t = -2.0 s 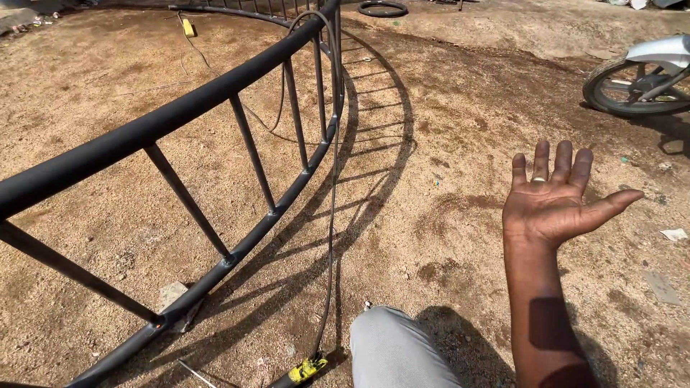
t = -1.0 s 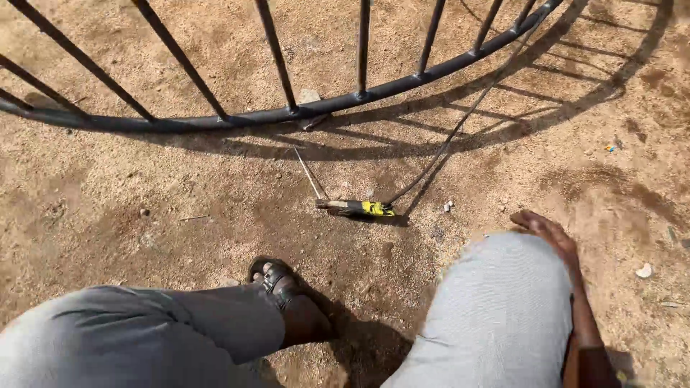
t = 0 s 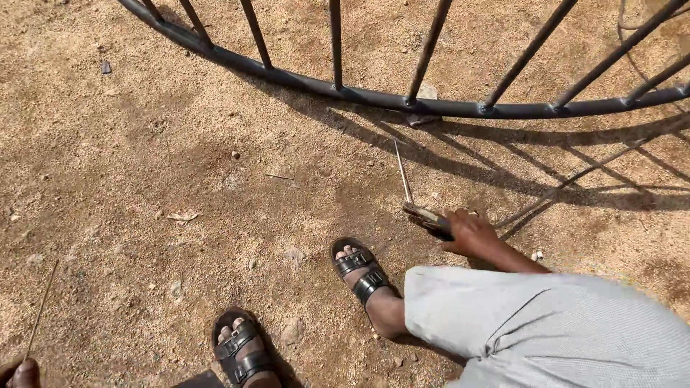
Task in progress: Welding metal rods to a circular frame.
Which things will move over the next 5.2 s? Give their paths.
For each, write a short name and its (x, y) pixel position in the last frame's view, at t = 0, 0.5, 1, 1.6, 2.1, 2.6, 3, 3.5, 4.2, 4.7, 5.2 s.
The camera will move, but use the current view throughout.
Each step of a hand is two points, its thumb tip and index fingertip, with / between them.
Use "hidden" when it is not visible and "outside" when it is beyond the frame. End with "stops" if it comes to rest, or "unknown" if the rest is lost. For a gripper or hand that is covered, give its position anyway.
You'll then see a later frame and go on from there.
black and yellow electrode holder with rod: (430, 220) (444, 233) (425, 207) (423, 192) (425, 190) (423, 189) (424, 190) (427, 191) (431, 186) (426, 228) (420, 234)
bunch of spare welding rods: (104, 252) (121, 171) (168, 215) (177, 212) (176, 207) (179, 209) (182, 202) (181, 203) (189, 204) (199, 167) (216, 106)
right hand: (443, 250)/(450, 212) (452, 244)/(457, 234) (424, 212)/(431, 190) (420, 199)/(427, 175) (422, 200)/(429, 175) (423, 200)/(428, 172) (424, 201)/(429, 174) (427, 200)/(433, 174) (430, 194)/(438, 171) (434, 235)/(439, 219) (433, 245)/(432, 223)

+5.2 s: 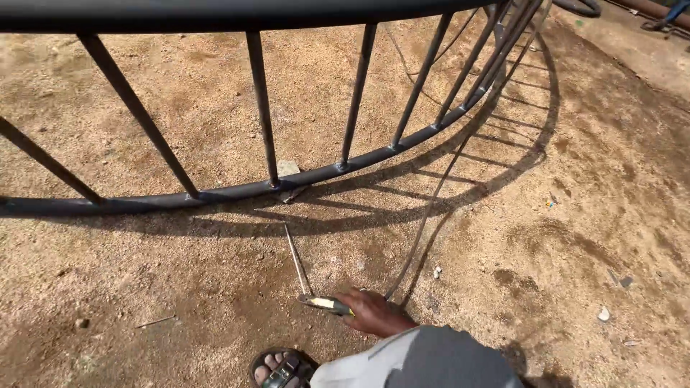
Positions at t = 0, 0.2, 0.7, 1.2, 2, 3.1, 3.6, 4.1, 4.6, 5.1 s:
black and yellow electrode holder with rod: (329, 306) (330, 304) (312, 289) (311, 268) (311, 268) (312, 266) (311, 271) (313, 267) (312, 267) (309, 273)
left hand: (123, 102)/(116, 107) (31, 284)/(26, 289) outside outside outside outside outside outside outside outside
right hand: (345, 318)/(336, 294) (343, 319)/(336, 293) (329, 305)/(323, 280) (322, 283)/(323, 259) (322, 282)/(322, 258) (322, 280)/(323, 258) (321, 283)/(321, 261) (323, 280)/(324, 258) (323, 281)/(324, 259) (321, 286)/(318, 261)

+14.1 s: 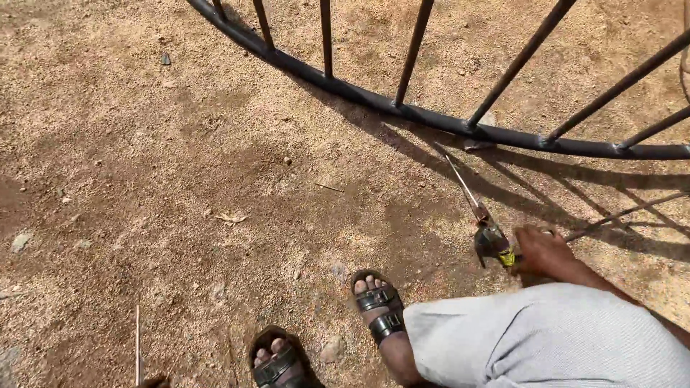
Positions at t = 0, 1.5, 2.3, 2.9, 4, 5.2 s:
black and yellow electrode holder with rod: (493, 237) (458, 191) (428, 180) stops
bunch of spare welding rods: hidden (187, 281) (199, 269) stops
right hand: (508, 270)/(513, 233) (455, 190)/(448, 193) (423, 189)/(432, 181) stops

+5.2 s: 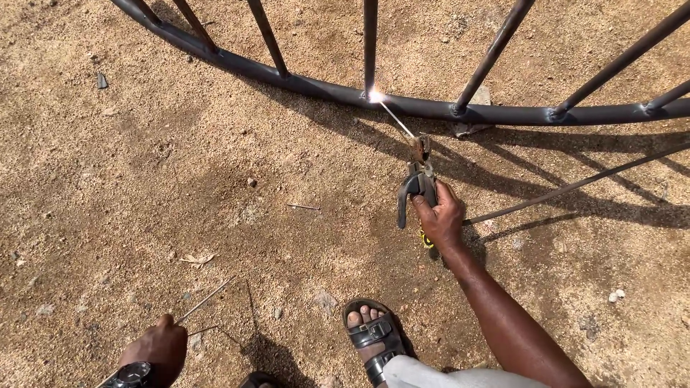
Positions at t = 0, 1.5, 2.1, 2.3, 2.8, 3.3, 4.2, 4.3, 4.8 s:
black and yellow electrode holder with rod: (422, 182) (376, 189) (375, 190) (377, 189) (380, 188) (417, 167) (491, 181) (466, 182) (437, 187)
bunch of spare welding rods: (177, 322) (142, 339) (142, 337) (141, 338) (142, 338) (140, 214) (393, 163) (394, 158) (399, 150)
left hand: (171, 354)/(176, 347) (158, 360)/(161, 349) (157, 359)/(160, 347) (158, 359)/(159, 350) (161, 348)/(161, 346) (158, 214)/(168, 211) (391, 148)/(390, 145) (397, 144)/(397, 144) (405, 135)/(406, 137)
right hand: (417, 195)/(423, 183) (392, 207)/(392, 180) (389, 209)/(389, 183) (391, 208)/(391, 183) (395, 206)/(395, 181) (433, 191)/(435, 161) (516, 208)/(505, 156) (495, 211)/(482, 166) (460, 206)/(449, 171)

